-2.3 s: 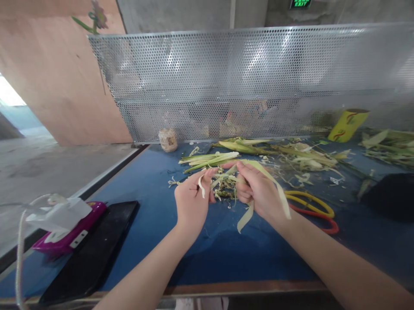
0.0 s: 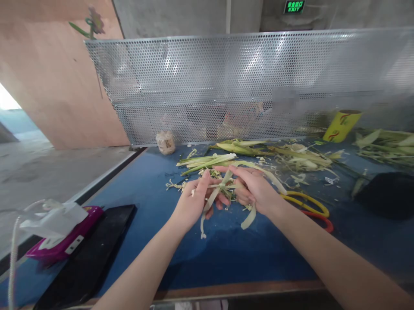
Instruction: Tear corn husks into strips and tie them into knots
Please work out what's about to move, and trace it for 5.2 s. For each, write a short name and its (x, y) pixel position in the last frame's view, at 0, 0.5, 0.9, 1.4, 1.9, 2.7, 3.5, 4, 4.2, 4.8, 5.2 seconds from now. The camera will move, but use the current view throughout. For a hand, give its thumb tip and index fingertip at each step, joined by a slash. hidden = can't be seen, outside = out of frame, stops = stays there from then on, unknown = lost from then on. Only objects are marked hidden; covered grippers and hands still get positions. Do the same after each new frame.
left hand: (213, 170)/(227, 187) (211, 176)/(212, 197) (211, 180)/(206, 193) (207, 176)/(207, 199) (222, 178)/(219, 185) (224, 187)/(211, 168) (227, 191)/(202, 177) (215, 177)/(217, 176) (219, 180)/(219, 176) (218, 182)/(219, 183) (214, 176)/(210, 171)
right hand: (228, 167)/(213, 170) (217, 180)/(214, 188) (211, 195)/(214, 196) (213, 191)/(218, 195) (217, 180)/(228, 190) (226, 170)/(227, 181) (227, 168)/(222, 176) (225, 172)/(224, 180) (224, 171)/(229, 185) (229, 167)/(241, 185) (226, 168)/(237, 188)

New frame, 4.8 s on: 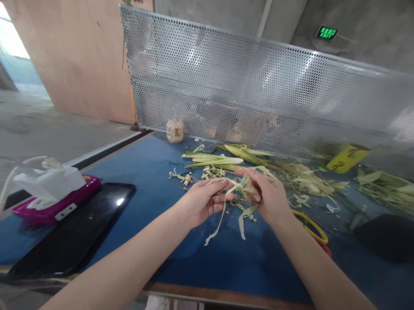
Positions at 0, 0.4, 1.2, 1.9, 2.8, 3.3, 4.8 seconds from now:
pale green corn husk strips: (240, 185) (237, 184) (242, 181) (242, 187) (233, 186) (230, 185) (232, 182)
left hand: (230, 182)/(232, 183) (230, 175)/(222, 169) (236, 184)/(214, 162) (237, 192)/(215, 170) (234, 181)/(215, 168) (231, 179)/(212, 167) (231, 181)/(208, 155)
right hand: (247, 170)/(255, 191) (243, 171)/(249, 193) (248, 169)/(237, 165) (243, 172)/(238, 186) (240, 181)/(238, 168) unknown

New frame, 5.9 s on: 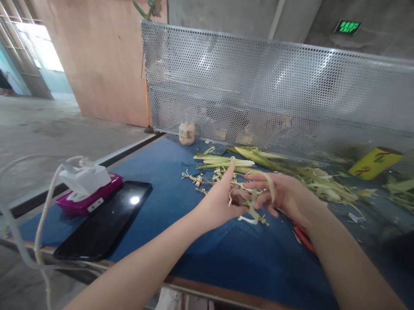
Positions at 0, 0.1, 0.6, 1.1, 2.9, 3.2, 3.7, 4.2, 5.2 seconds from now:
left hand: (252, 211)/(232, 163) (253, 214)/(233, 165) (260, 210)/(233, 169) (260, 208)/(230, 168) (258, 213)/(226, 171) (260, 211)/(227, 172) (264, 210)/(247, 181) (264, 208)/(259, 203) (267, 219)/(256, 192)
right hand: (264, 175)/(249, 178) (267, 174)/(251, 177) (261, 177)/(250, 179) (266, 169)/(259, 179) (242, 193)/(239, 181) (248, 185)/(246, 185) (261, 182)/(249, 175) (254, 191)/(238, 186) (253, 202)/(251, 207)

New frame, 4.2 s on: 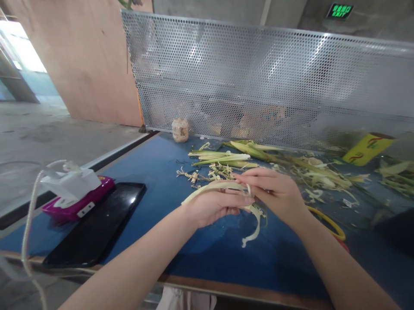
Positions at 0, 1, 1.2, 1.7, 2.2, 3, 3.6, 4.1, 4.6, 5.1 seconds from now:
pale green corn husk strips: (246, 192) (245, 199) (251, 201) (247, 205) (247, 202) (248, 202) (244, 195) (238, 194) (237, 187) (240, 183)
left hand: (257, 201)/(252, 197) (260, 212)/(251, 186) (264, 213)/(258, 195) (258, 229)/(257, 202) (258, 228)/(259, 205) (257, 222)/(258, 205) (256, 216)/(254, 190) (249, 212)/(214, 165) (252, 211)/(206, 154) (253, 207)/(210, 142)
right hand: (248, 185)/(231, 181) (247, 196)/(245, 201) (248, 191)/(250, 198) (246, 199)/(247, 205) (245, 197)/(246, 202) (247, 206)/(243, 210) (244, 194)/(233, 176) (239, 192)/(232, 188) (233, 195)/(223, 186) (246, 176)/(237, 185)

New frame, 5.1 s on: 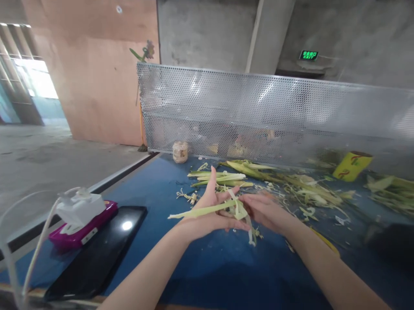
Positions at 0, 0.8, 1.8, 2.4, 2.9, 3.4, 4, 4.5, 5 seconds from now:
pale green corn husk strips: (236, 205) (244, 219) (244, 209) (240, 200) (242, 197) (239, 201) (242, 196) (240, 202) (237, 204)
left hand: (246, 227)/(209, 167) (249, 237)/(218, 175) (249, 235)/(226, 182) (237, 196)/(229, 182) (230, 189)/(225, 177) (242, 213)/(226, 188) (246, 217)/(232, 196) (246, 215)/(232, 188) (244, 209)/(227, 184)
right hand: (241, 198)/(234, 206) (243, 236)/(234, 223) (239, 219)/(238, 217) (240, 203)/(241, 210) (243, 196)/(244, 206) (236, 208)/(236, 207) (239, 201)/(240, 198) (236, 208)/(235, 205) (237, 201)/(230, 199)

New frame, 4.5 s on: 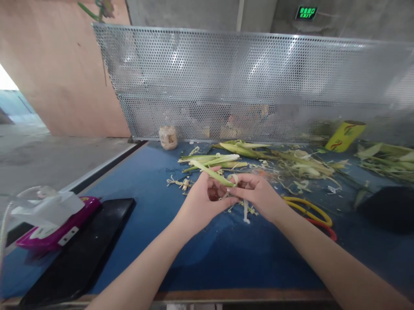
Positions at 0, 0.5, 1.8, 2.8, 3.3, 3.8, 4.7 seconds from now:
pale green corn husk strips: (231, 183) (227, 186) (223, 184) (228, 188) (235, 183) (233, 178) (226, 184)
left hand: (238, 196)/(222, 169) (236, 191)/(217, 166) (230, 193)/(216, 169) (226, 174)/(224, 171) (229, 191)/(207, 152) (236, 200)/(208, 159) (220, 178)/(219, 170)
right hand: (227, 191)/(226, 187) (227, 183)/(221, 181) (229, 199)/(223, 183) (231, 205)/(219, 196) (228, 191)/(225, 193) (232, 179)/(235, 187) (228, 186)/(226, 193)

